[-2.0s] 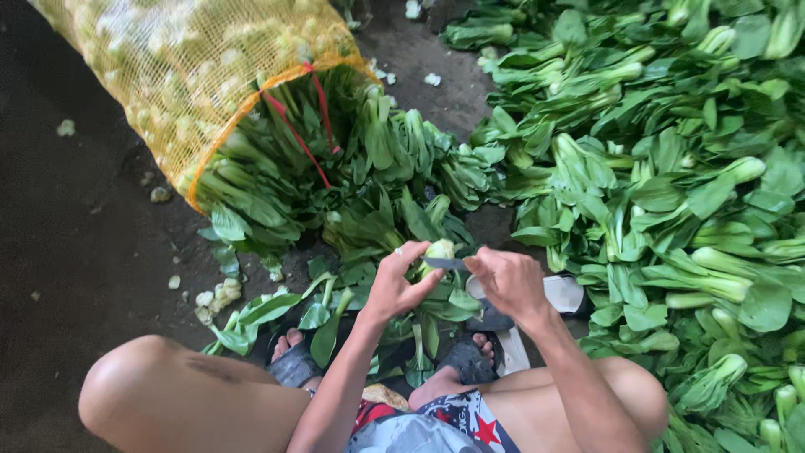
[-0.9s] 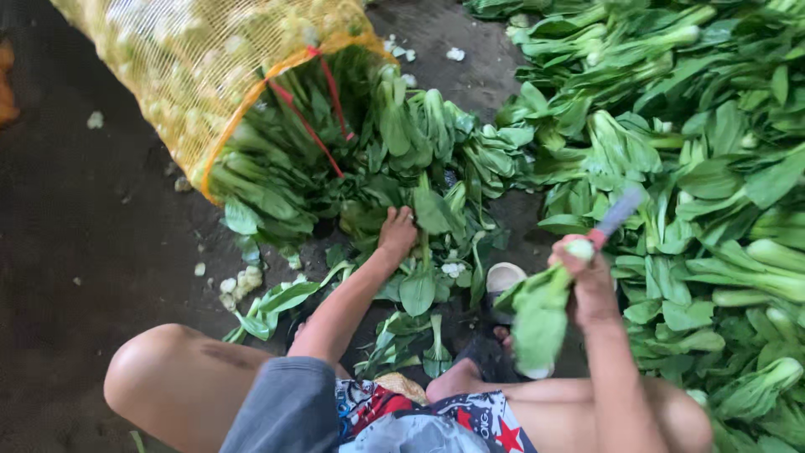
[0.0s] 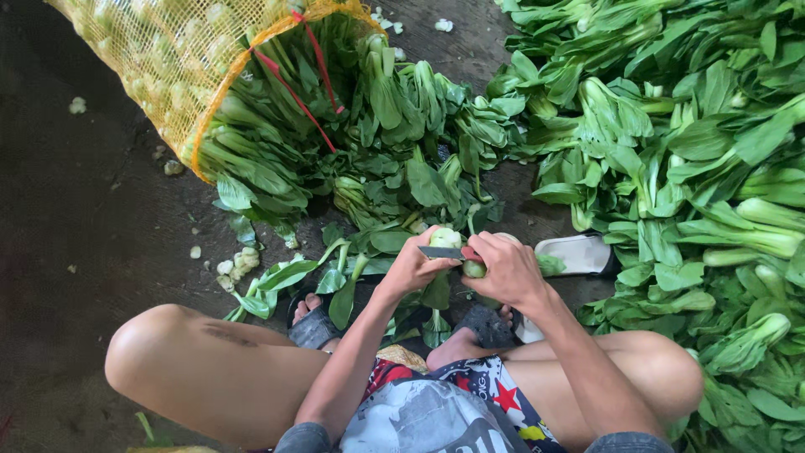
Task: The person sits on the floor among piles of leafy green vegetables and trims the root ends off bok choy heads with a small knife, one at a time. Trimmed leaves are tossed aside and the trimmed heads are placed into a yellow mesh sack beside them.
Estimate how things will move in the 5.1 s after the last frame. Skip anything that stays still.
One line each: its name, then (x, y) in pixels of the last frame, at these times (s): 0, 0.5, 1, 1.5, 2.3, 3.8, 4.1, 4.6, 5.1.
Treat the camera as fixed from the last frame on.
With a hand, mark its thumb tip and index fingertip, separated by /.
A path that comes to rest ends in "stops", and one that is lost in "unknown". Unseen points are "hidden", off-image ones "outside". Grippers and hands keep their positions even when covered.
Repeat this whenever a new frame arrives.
small red-handled knife: (458, 253) (515, 228) hidden hidden (468, 242) hidden hidden (671, 221) (454, 232)
bok choy head: (478, 267) (506, 268) (543, 248) (584, 249) (487, 260) (547, 281) hidden hidden hidden
bok choy head: (443, 249) (446, 254) (517, 249) (557, 240) (553, 253) (545, 261) hidden hidden hidden
bok choy head: hidden hidden hidden (462, 178) (450, 235) (516, 244) hidden hidden hidden
bok choy head: hidden hidden hidden hidden hidden hidden (349, 189) (368, 202) (424, 224)
left hand: (458, 263)/(455, 243) (453, 251)/(455, 231) (441, 237)/(432, 235) (471, 188)/(458, 166) (461, 255)/(460, 230) (411, 250)/(397, 244) (368, 173)/(341, 185) (391, 199)/(356, 189) (442, 241)/(425, 213)
right hand: (466, 277)/(475, 253) (482, 258)/(496, 244) (521, 246)/(538, 225) (561, 244)/(574, 219) (472, 268)/(477, 232) (583, 258)/(578, 239) (783, 271)/(768, 263) (650, 218)/(637, 229) (476, 220)/(476, 235)

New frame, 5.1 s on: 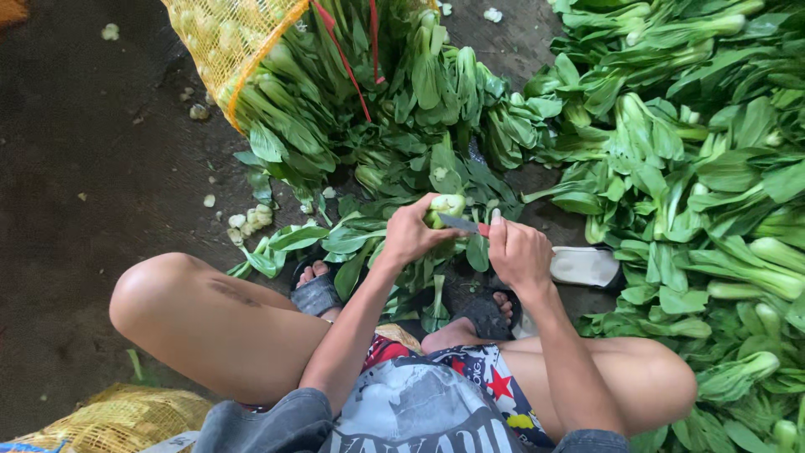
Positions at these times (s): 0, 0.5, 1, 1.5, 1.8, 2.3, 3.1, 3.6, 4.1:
small red-handled knife: (473, 226) (482, 225) (502, 236) (531, 227) (550, 222) (588, 211) (472, 232) (503, 210) hidden
bok choy head: (444, 214) (456, 225) (450, 240) (477, 235) (511, 238) (519, 253) (479, 252) (479, 264) hidden
bok choy head: (375, 180) (375, 180) (375, 180) (375, 180) (375, 180) (368, 177) (453, 222) (449, 248) hidden
left hand: (460, 233)/(446, 203) (471, 249)/(460, 218) (455, 235)/(453, 212) (396, 205)/(400, 214) (378, 179)/(365, 180) (384, 167)/(358, 166) (466, 240)/(452, 203) (448, 211)/(462, 191) (424, 189)/(399, 166)
right hand: (498, 218)/(494, 232) (504, 216)/(505, 231) (510, 223)/(500, 252) (505, 225)/(518, 208) (546, 226)/(555, 208) (535, 235)/(547, 217) (467, 255)/(485, 239) (480, 253)/(478, 228) unknown

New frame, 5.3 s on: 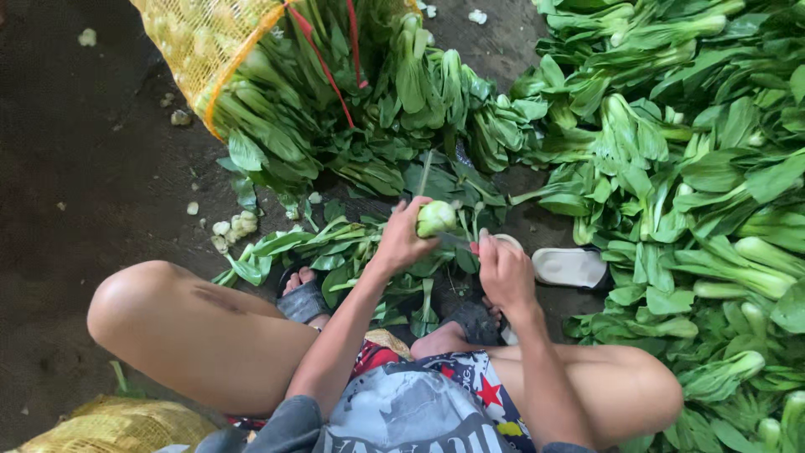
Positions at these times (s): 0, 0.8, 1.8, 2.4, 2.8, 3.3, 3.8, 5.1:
small red-handled knife: (468, 244) (503, 226) (461, 257) (700, 210) (501, 224) (483, 234) (510, 222) (609, 196)
bok choy head: (434, 220) (438, 236) (426, 296) hidden hidden hidden hidden hidden
bok choy head: hidden hidden (376, 183) (383, 179) (435, 196) (462, 223) (460, 242) (542, 249)
left hand: (443, 238)/(432, 199) (454, 254)/(439, 221) (349, 185)/(340, 185) (369, 151)/(362, 158) (453, 205)/(436, 183) (477, 244)/(474, 227) (471, 250)/(469, 242) (392, 174)/(388, 172)
right hand: (484, 239)/(482, 245) (511, 221)/(501, 234) (453, 267)/(451, 250) (667, 221)/(649, 219) (512, 224)/(522, 237) (490, 235)/(510, 240) (517, 229)/(533, 239) (556, 228)/(571, 208)

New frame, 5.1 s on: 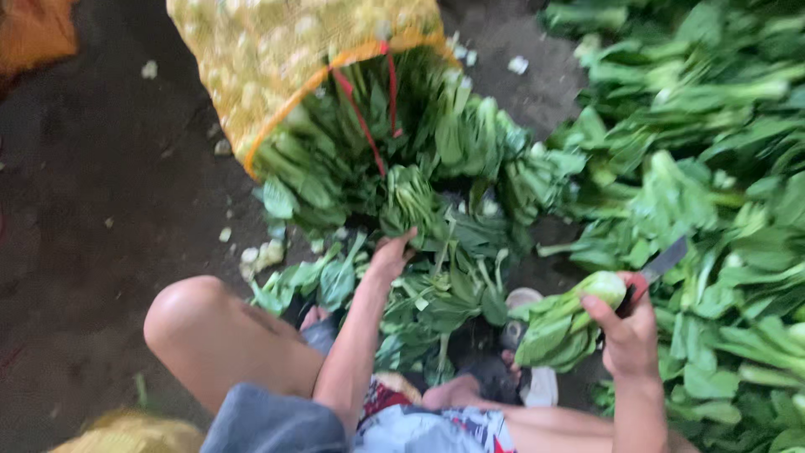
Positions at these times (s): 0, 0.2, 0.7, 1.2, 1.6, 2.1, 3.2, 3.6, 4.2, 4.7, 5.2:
small red-handled knife: (650, 273) (628, 273) (563, 259) (523, 270) (492, 277) (454, 287) (509, 261) (517, 261) (494, 256) (502, 271) (511, 264)
bok choy head: (572, 317) (552, 317) (518, 325) (469, 279) (458, 271) (472, 298) (484, 315) (488, 325) (475, 314) (461, 325) (466, 317)
small bunch of bok choy: (410, 208) (393, 250) (397, 242) (370, 251) (391, 251) (430, 268) (429, 290) (423, 284) (364, 250) (394, 280) (410, 290)
left hand: (421, 217)/(417, 213) (398, 270)/(388, 270) (405, 226)/(384, 228) (368, 239)/(364, 222) (397, 267)/(376, 230) (437, 297)/(432, 251) (434, 279)/(432, 248) (437, 275)/(425, 255) (373, 267)/(361, 240) (396, 291)/(390, 253) (424, 290)/(431, 267)
right hand: (588, 299)/(607, 278) (570, 304)/(583, 278) (514, 299)/(513, 277) (446, 259)/(459, 239) (445, 281)/(457, 257) (464, 305)/(471, 285) (471, 307)/(465, 268) (478, 303)/(471, 278) (465, 286)/(469, 278) (468, 300)/(458, 279) (469, 288)/(468, 264)

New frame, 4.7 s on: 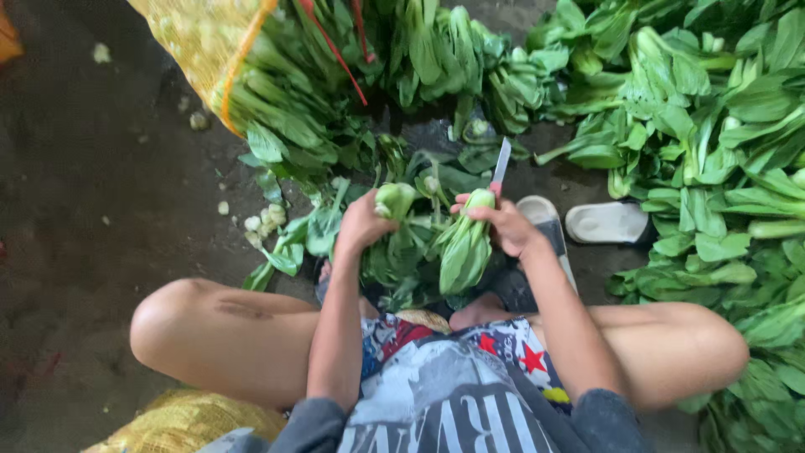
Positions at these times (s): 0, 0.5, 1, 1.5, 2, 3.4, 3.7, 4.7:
small red-handled knife: (498, 179) (506, 168) (530, 172) outside (480, 216) (520, 192) (517, 190) (506, 184)
bok choy head: (468, 242) (471, 233) (487, 236) hidden hidden hidden hidden hidden
small bunch of bok choy: (394, 216) (410, 213) (433, 200) (451, 195) (460, 210) (428, 199) (436, 200) (471, 219)
left hand: (398, 226)/(384, 190) (424, 209)/(427, 187) (451, 207)/(449, 186) (472, 210)/(459, 189) (470, 226)/(464, 203) (434, 200)/(427, 178) (445, 208)/(433, 174) (454, 211)/(460, 198)
right hand: (470, 213)/(457, 200) (469, 201)/(464, 181) (490, 210)/(493, 186) outside (504, 202)/(497, 224) (476, 219)/(502, 199) (472, 234)/(487, 210) (477, 229)/(476, 201)

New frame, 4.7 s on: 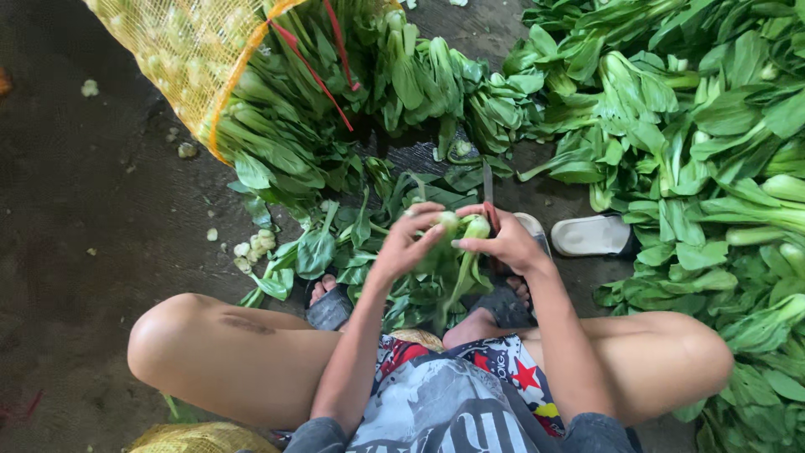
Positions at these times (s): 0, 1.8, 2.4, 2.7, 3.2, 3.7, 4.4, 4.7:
small red-handled knife: (489, 201) hidden (655, 225) (574, 208) (490, 230) (475, 231) hidden hidden
leafy bunch of bok choy: (402, 69) (404, 111) (375, 197) stops
small bok choy head: hidden hidden hidden (437, 247) (450, 242) (439, 236) (453, 247) (472, 246)
left hand: (440, 229)/(446, 216) (396, 153)/(377, 132) (360, 246)/(338, 197) (425, 242)/(421, 233) (441, 257)/(429, 237) (444, 240)/(440, 220) (449, 246)/(453, 226) (423, 214)/(417, 190)
right hand: (464, 246)/(462, 218) (768, 256)/(745, 259) (609, 219)/(606, 229) (554, 214)/(542, 222) (491, 228)/(478, 228) (472, 230)/(473, 241) (482, 221)/(478, 238) (462, 236)/(470, 235)

